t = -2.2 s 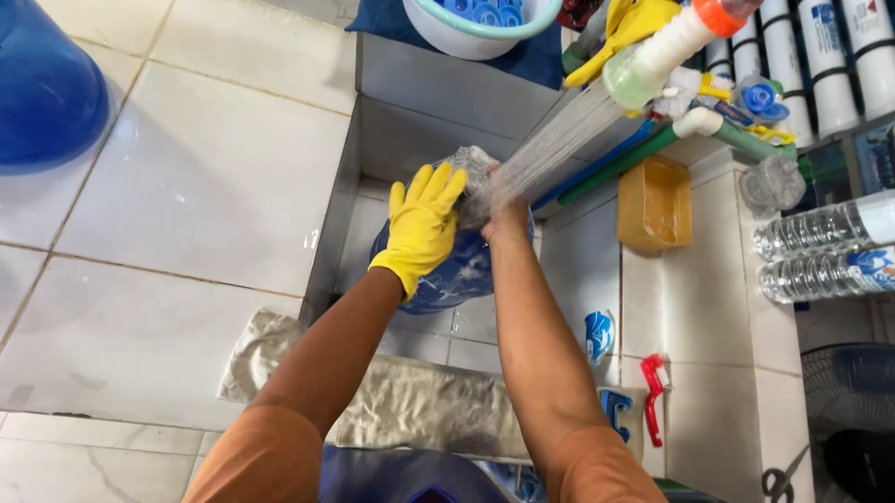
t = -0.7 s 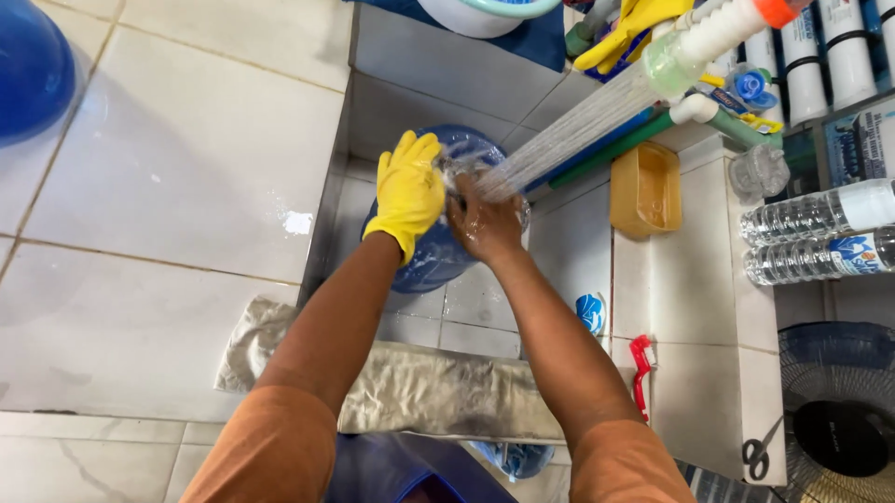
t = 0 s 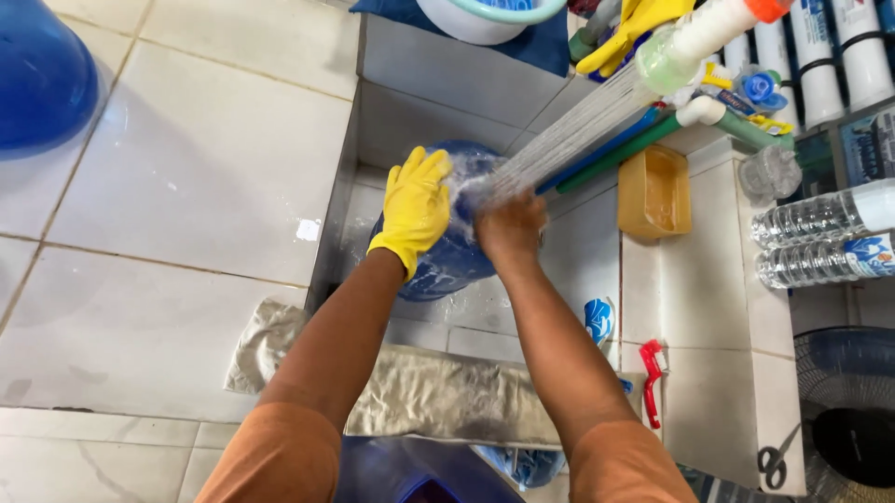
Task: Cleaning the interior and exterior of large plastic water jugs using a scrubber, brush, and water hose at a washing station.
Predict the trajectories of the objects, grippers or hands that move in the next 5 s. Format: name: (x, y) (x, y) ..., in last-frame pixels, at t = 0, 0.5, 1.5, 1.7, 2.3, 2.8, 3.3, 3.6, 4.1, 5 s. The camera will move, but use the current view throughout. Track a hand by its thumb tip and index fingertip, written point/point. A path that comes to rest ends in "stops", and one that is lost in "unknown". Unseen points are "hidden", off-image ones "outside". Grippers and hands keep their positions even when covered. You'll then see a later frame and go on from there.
large blue plastic water jug: (447, 226) (445, 215) (441, 228) (444, 220) (469, 204) (474, 205) (475, 201) (482, 200) (452, 199) (466, 228)
steel wool scrubber: (492, 198) (470, 172) (489, 171) (488, 181) (506, 284) (644, 270) (647, 289) stops
left hand: (444, 189)/(450, 165) (434, 172)/(439, 152) (450, 180)/(455, 159) (452, 178)/(458, 156) (446, 167)/(456, 149) (437, 174)/(444, 157) (445, 168)/(465, 152) (451, 173)/(461, 159) (448, 187)/(447, 170) (461, 206)/(475, 205)
right hand: (476, 202)/(500, 191) (454, 197)/(467, 177) (506, 152)/(514, 155) (493, 169)/(513, 163) (522, 286)/(515, 278) (629, 279)/(658, 267) (491, 211)/(495, 183) (505, 196)/(510, 182) (489, 169)/(499, 144) (563, 149)/(591, 133)

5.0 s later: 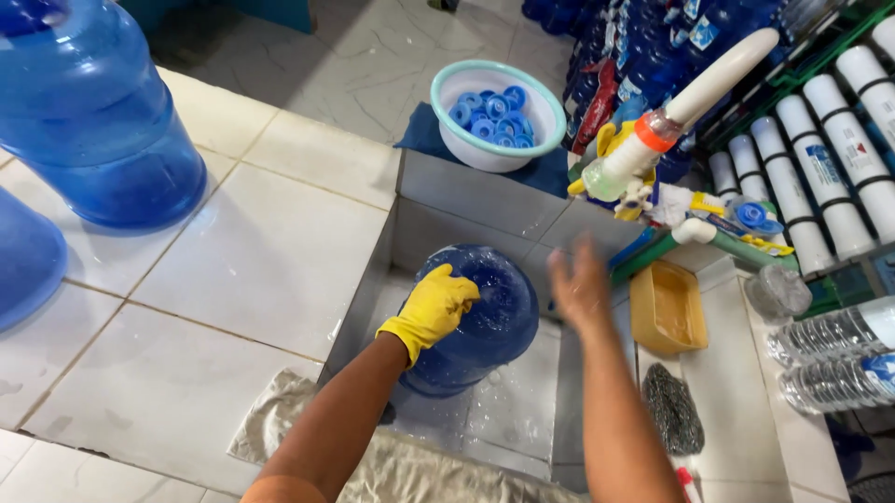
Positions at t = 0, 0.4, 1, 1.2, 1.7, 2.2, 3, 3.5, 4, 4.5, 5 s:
large blue plastic water jug: (468, 319) (470, 315) (482, 321) (484, 314) (491, 336) (469, 344) (453, 341) (464, 357) (452, 359) (457, 357) (466, 361)
steel wool scrubber: (671, 409) (671, 409) (671, 409) (662, 394) (661, 373) (498, 286) (504, 280) (495, 293) (470, 317) (481, 301) (503, 294)
left hand: (466, 298)/(477, 298) (512, 331)/(504, 310) (507, 366)/(496, 320) (517, 362)/(511, 323) (539, 401)/(536, 362) (541, 408)/(537, 372) (521, 389)/(520, 382) (535, 415)/(528, 398) (514, 420)/(517, 396) (501, 431)/(501, 397) (506, 434)/(505, 395)
right hand: (556, 254)/(583, 243) (522, 312)/(525, 300) (598, 324)/(621, 323) (642, 391)/(671, 386) (663, 386)/(670, 378) (488, 307)/(484, 295) (485, 298)/(489, 291) (487, 308)/(487, 302) (473, 323)/(480, 315) (471, 314)/(475, 313) (478, 305)/(480, 304)

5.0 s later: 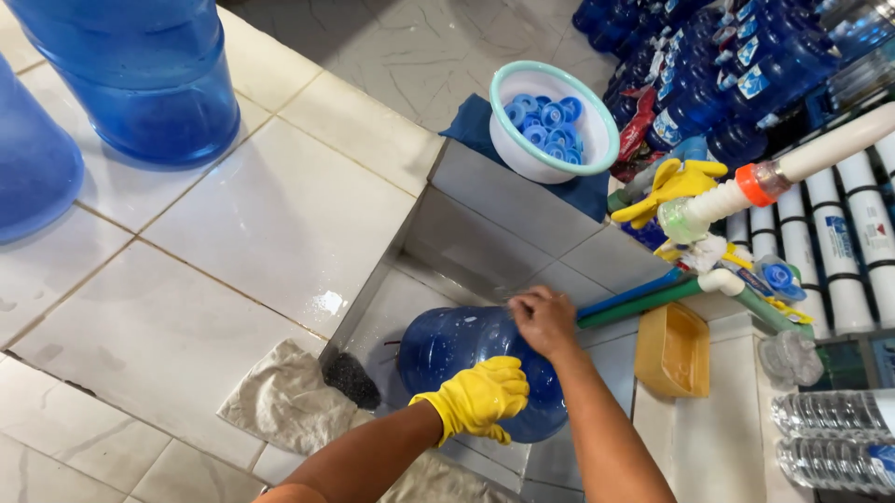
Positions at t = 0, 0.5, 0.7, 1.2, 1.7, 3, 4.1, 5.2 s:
large blue plastic water jug: (478, 363) (493, 360) (496, 359) (492, 369) (479, 347) (479, 344) (494, 301) (481, 293)
steel wool scrubber: (524, 303) (490, 326) (532, 303) (534, 311) (511, 300) (514, 283) (659, 457) (659, 457)
left hand: (506, 444)/(512, 405) (520, 432)/(529, 394) (515, 439)/(528, 400) (524, 448)/(536, 411) (528, 418)/(524, 388) (531, 423)/(535, 388) (497, 306)/(485, 296) (520, 269)/(515, 261)
right hand: (499, 309)/(500, 309) (488, 322)/(488, 322) (520, 308)/(516, 308) (514, 315)/(538, 292) (495, 307)/(513, 272) (506, 294)/(519, 267) (633, 370)/(640, 367) (518, 297)/(529, 282)

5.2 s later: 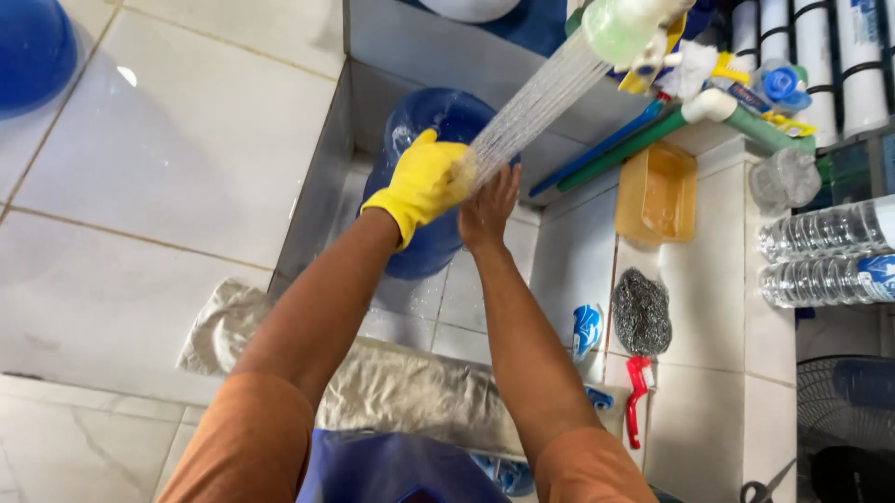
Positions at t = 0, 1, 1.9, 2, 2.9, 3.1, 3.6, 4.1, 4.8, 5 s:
large blue plastic water jug: (431, 182) (429, 205) (455, 224) (455, 224) (427, 251) (428, 238) (421, 170) (433, 181) (430, 202) (430, 205)
left hand: (468, 144)/(462, 135) (469, 244)/(462, 221) (503, 132)/(505, 137) (500, 127)/(504, 133) (472, 332)/(484, 292) (480, 305)/(485, 267) (432, 159)/(452, 164) (420, 179)/(442, 171) (411, 237)/(430, 219) (398, 237)/(424, 218)
right hand: (475, 178)/(485, 156) (478, 189)/(474, 158) (510, 239)/(525, 222) (506, 240)/(522, 222) (438, 182)/(447, 182) (406, 198)/(410, 198) (618, 118)/(674, 68) unknown

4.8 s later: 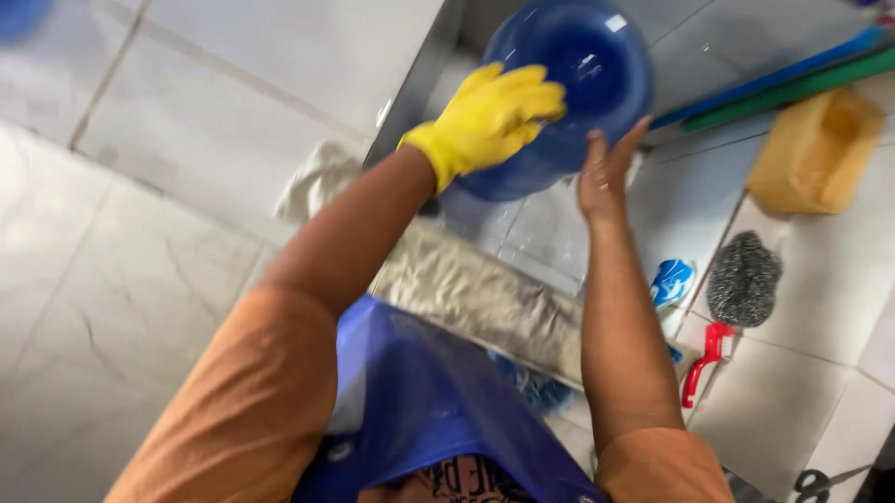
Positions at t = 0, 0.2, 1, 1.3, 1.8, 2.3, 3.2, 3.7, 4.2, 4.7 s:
large blue plastic water jug: (557, 95) (555, 99) (514, 100) (518, 101) (536, 88) (540, 123) (549, 132) (532, 157) (540, 132) (527, 99)
left hand: (533, 127)/(561, 109) (518, 124)/(553, 108) (462, 123)/(494, 90) (472, 122)/(502, 90) (503, 127)/(532, 100) (527, 52)/(528, 12) (537, 84)/(517, 29) (506, 125)/(476, 85) (518, 80)/(507, 31) (489, 43)/(455, 12)
right hand: (598, 130)/(648, 119) (603, 127)/(654, 116) (545, 97)/(603, 71) (551, 97)/(609, 72) (580, 110)/(632, 80) (612, 131)/(659, 107) (606, 153)/(636, 130) (551, 193)/(584, 157) (617, 136)/(682, 85) outside

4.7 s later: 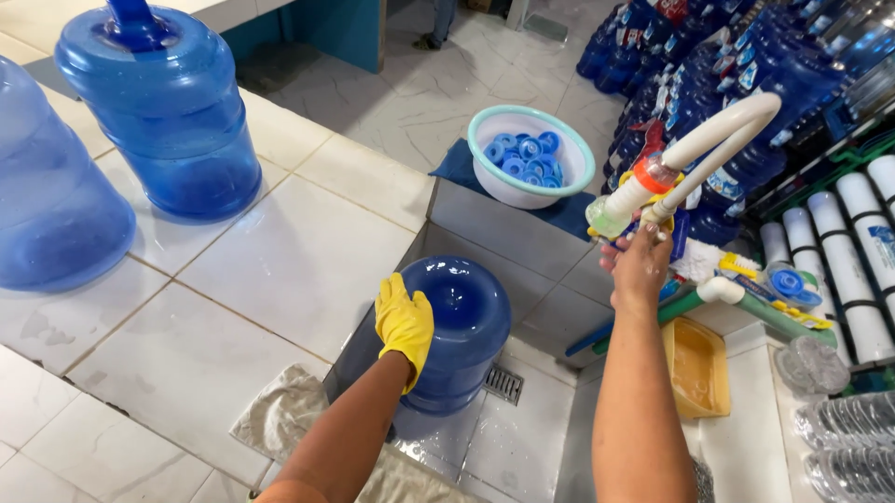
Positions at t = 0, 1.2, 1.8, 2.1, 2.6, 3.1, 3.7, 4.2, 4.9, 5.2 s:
large blue plastic water jug: (447, 333) (447, 324) (441, 321) (444, 361) (489, 349) (478, 331) (457, 337) (469, 346) (457, 339) (458, 338)
left hand: (417, 297)/(395, 280) (434, 283)/(422, 256) (455, 304)/(456, 298) (460, 370)/(469, 364) (518, 326)/(520, 327) (493, 311)/(489, 306) (460, 368)/(459, 317) (469, 382)/(487, 332) (508, 269)/(524, 288) (523, 308)/(521, 295)
right hand: (651, 224)/(657, 225) (491, 319)/(512, 311) (478, 316)/(493, 304) (461, 295)/(469, 307) (537, 344)/(533, 331) (496, 330)/(509, 315) (511, 319)/(515, 314) (476, 305)/(473, 300) (475, 347)/(485, 334) (474, 346)/(489, 328)

